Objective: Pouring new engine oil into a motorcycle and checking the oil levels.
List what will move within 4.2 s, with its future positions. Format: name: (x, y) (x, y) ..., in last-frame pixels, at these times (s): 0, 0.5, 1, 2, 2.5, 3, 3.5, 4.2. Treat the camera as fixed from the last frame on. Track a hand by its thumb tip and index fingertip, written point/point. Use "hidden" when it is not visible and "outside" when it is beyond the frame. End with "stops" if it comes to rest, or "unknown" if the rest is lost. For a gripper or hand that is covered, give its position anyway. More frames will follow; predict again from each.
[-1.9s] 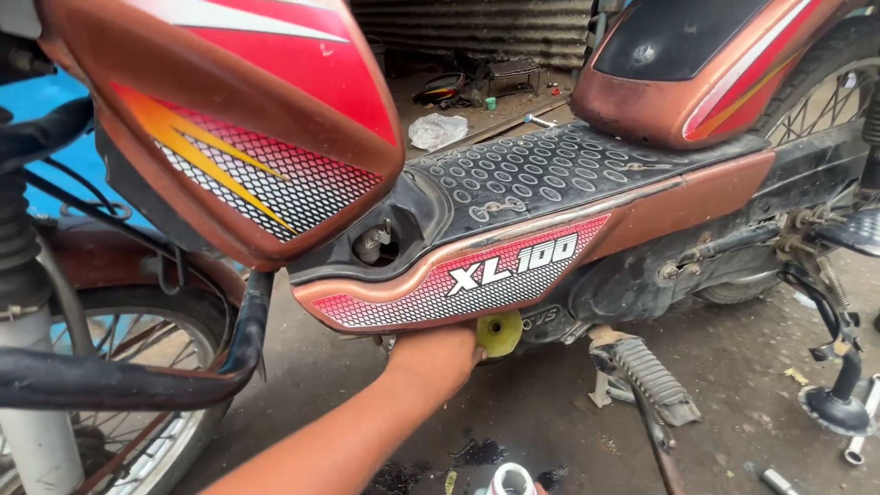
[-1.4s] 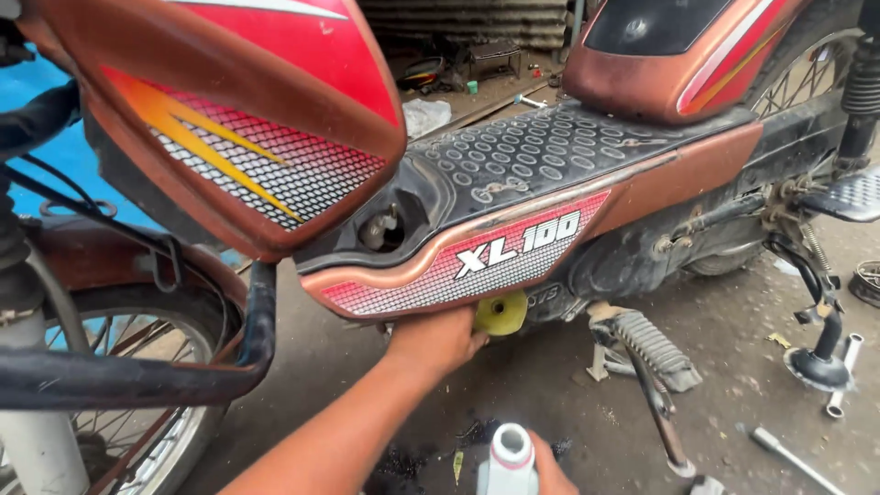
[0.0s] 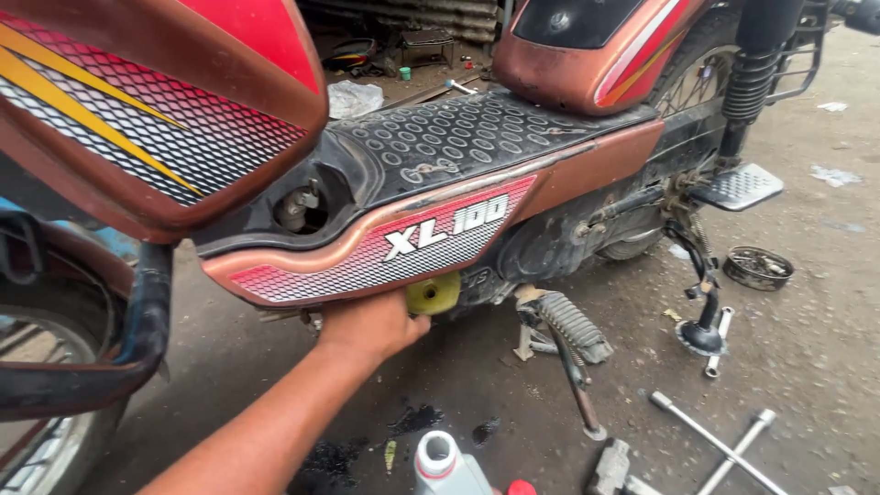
silver engine oil bottle with green label: (448, 476) (506, 448) (529, 372) (546, 368) (549, 362) stops

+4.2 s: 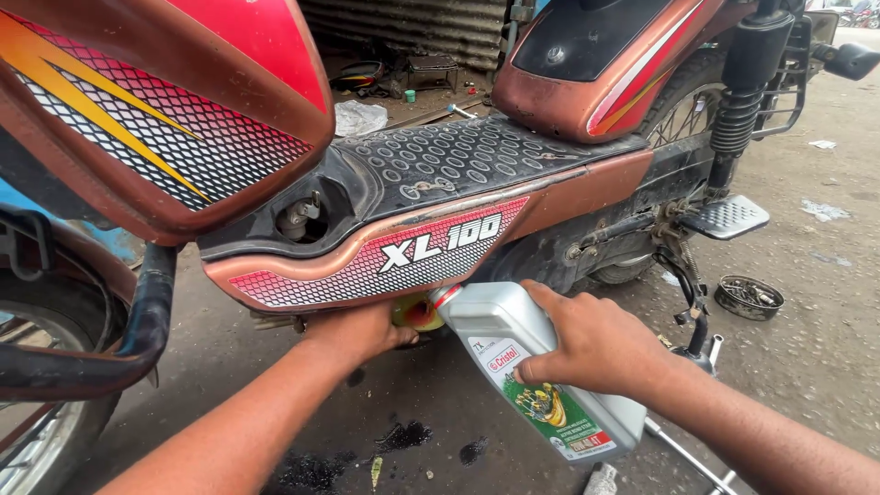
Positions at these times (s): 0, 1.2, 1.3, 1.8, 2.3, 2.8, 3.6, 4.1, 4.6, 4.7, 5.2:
silver engine oil bottle with green label: (540, 373) (555, 374) (554, 374) (555, 373) stops
right hand: (518, 379)/(526, 286) (525, 380)/(538, 289) (524, 380)/(537, 288) (527, 379)/(540, 288) (527, 376)/(539, 286) (528, 374)/(544, 285) stops

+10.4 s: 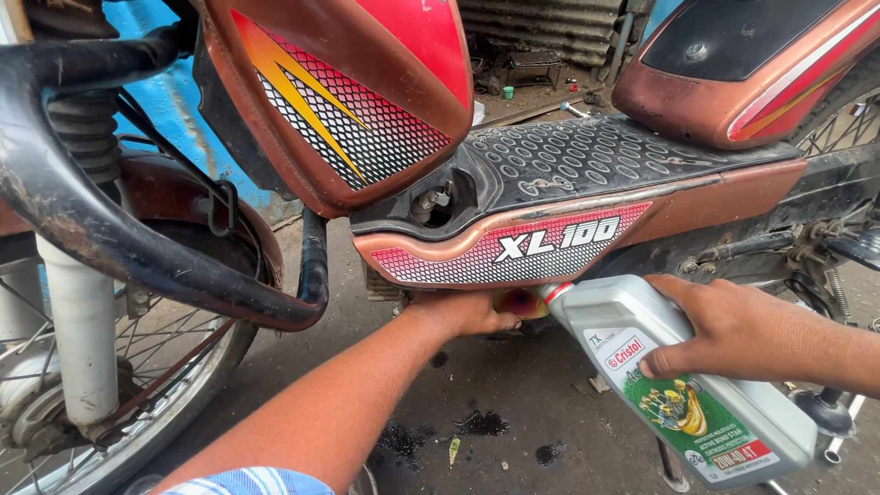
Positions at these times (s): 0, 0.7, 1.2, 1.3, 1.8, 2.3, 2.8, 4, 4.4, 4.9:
right hand: (640, 370)/(651, 289) (652, 363)/(660, 281) stops

